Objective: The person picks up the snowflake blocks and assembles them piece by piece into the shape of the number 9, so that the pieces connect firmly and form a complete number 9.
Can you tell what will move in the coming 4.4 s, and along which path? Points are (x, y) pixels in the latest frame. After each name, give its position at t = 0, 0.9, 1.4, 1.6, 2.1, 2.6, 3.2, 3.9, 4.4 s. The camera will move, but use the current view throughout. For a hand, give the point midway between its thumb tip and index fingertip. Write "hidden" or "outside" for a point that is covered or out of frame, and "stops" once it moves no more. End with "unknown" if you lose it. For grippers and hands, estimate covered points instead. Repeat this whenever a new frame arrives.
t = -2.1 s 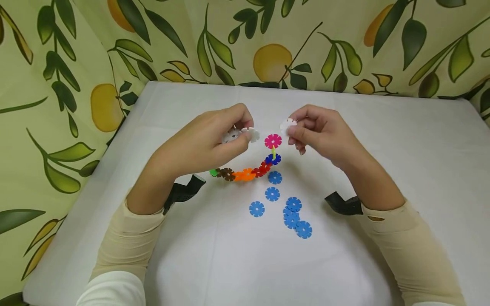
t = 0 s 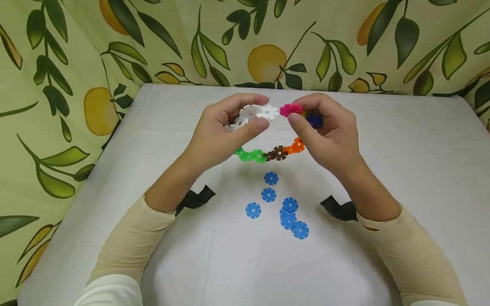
multicolored snowflake block assembly: (272, 136) (273, 144) (276, 148) (277, 149) (280, 152) (280, 152) (279, 153) stops
white snowflake block: (268, 112) (268, 125) (271, 132) (273, 131) (273, 128) (262, 117) (276, 129) stops
left hand: (267, 112) (271, 129) (274, 135) (276, 134) (276, 131) (267, 124) (278, 131) stops
right hand: (294, 111) (292, 125) (292, 130) (293, 128) (297, 126) unknown

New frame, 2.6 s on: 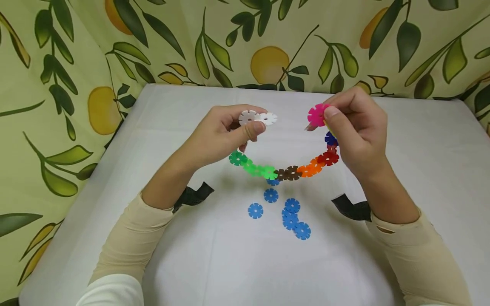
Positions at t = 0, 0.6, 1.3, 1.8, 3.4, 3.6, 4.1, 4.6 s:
multicolored snowflake block assembly: (285, 153) (283, 154) (285, 154) (282, 156) (276, 88) (260, 102) (233, 111) (231, 112)
white snowflake block: (267, 118) (281, 130) (279, 128) (280, 131) hidden hidden hidden hidden
left hand: (271, 125) (282, 132) (281, 133) (285, 133) (253, 92) (282, 120) (275, 119) (274, 117)

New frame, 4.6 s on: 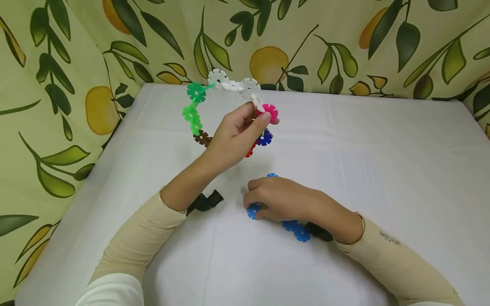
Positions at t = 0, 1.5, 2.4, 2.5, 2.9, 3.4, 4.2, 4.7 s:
multicolored snowflake block assembly: (230, 112) (239, 118) (242, 123) (248, 126) (259, 132) (256, 133) (249, 131) (233, 129)
blue snowflake block: (254, 211) (288, 130) (286, 132) (286, 133) (282, 128) (278, 132) (278, 118) (260, 108)
left hand: (273, 117) (283, 121) (284, 123) (285, 124) (278, 116) (275, 110) (280, 111) (265, 101)
right hand: (256, 218) (291, 145) (292, 149) (296, 149) (285, 133) (279, 137) (291, 120) (271, 201)

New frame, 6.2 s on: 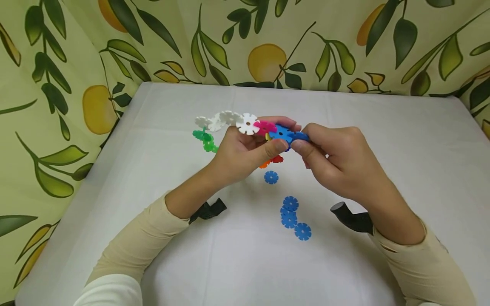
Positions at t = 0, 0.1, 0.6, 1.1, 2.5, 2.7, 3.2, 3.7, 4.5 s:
multicolored snowflake block assembly: (240, 136) (240, 136) (236, 133) (236, 130) (222, 123) (222, 122) (214, 121) (211, 116) (218, 132)
blue snowflake block: (281, 134) (280, 134) (269, 124) (261, 120) (256, 113) (259, 117) (259, 121) (255, 120) (249, 121)
blue snowflake block: (299, 136) (299, 135) (286, 127) (277, 127) (273, 118) (275, 122) (274, 127) (270, 127) (268, 123)
blue snowflake block: (271, 177) (271, 177) (271, 177) (271, 177) (290, 130) (288, 131) (284, 137) (279, 137) (282, 130)
left hand: (293, 136) (292, 136) (279, 117) (274, 114) (267, 113) (269, 116) (272, 122) (269, 120) (275, 125)
right hand: (304, 153) (301, 152) (291, 159) (276, 179) (295, 127) (293, 126) (289, 133) (282, 130) (293, 207)

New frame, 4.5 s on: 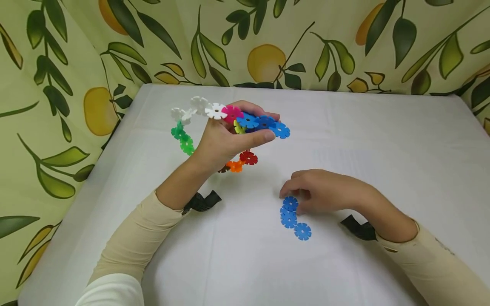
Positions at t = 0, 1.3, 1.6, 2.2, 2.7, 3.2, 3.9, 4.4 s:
blue snowflake block: (265, 122) (270, 126) (270, 128) (266, 126) (267, 129) (267, 128) (266, 126) (268, 132)
blue snowflake block: (280, 130) (286, 136) (286, 137) (280, 136) (280, 139) (280, 138) (279, 136) (283, 142)
blue snowflake block: (290, 204) (302, 138) (302, 139) (294, 142) (293, 144) (292, 143) (293, 141) (297, 148)
blue snowflake block: (302, 231) (302, 231) (302, 231) (302, 231) (301, 230) (303, 212) (307, 153) (314, 154)
right hand: (292, 207) (301, 150) (300, 150) (281, 171) (297, 229) (301, 211) (308, 163) (315, 153)

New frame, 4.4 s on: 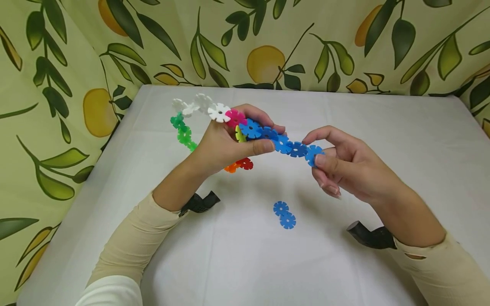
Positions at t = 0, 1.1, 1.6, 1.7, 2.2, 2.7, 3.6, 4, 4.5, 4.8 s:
multicolored snowflake block assembly: (214, 132) (216, 140) (202, 129) (202, 129) (205, 131) (204, 132) (209, 133) (212, 135) (215, 139) (218, 141)
blue snowflake block: (250, 128) (253, 134) (241, 114) (241, 114) (241, 113) (239, 111) (243, 115) (245, 117) (248, 122) (252, 125)
blue snowflake block: (268, 133) (271, 138) (258, 115) (258, 114) (257, 114) (255, 113) (259, 116) (262, 119) (264, 122) (267, 126)
blue snowflake block: (283, 144) (286, 146) (271, 125) (271, 124) (271, 124) (269, 122) (273, 126) (276, 129) (279, 132) (281, 136)
blue snowflake block: (297, 150) (302, 152) (284, 129) (282, 128) (284, 129) (283, 128) (287, 131) (290, 133) (293, 136) (294, 140)
blue snowflake block: (314, 156) (312, 159) (298, 137) (297, 136) (299, 137) (298, 136) (302, 140) (306, 139) (308, 144) (310, 148)
blue snowflake block: (288, 221) (288, 221) (288, 221) (288, 221) (286, 215) (290, 216) (321, 150) (325, 148) (322, 150) (324, 154)
left hand: (276, 134) (280, 140) (266, 118) (264, 115) (263, 115) (261, 113) (266, 117) (268, 120) (271, 123) (274, 126)
right hand: (315, 154) (314, 157) (295, 176) (286, 197) (287, 219) (292, 226) (321, 159) (326, 158) (323, 161) (322, 166)

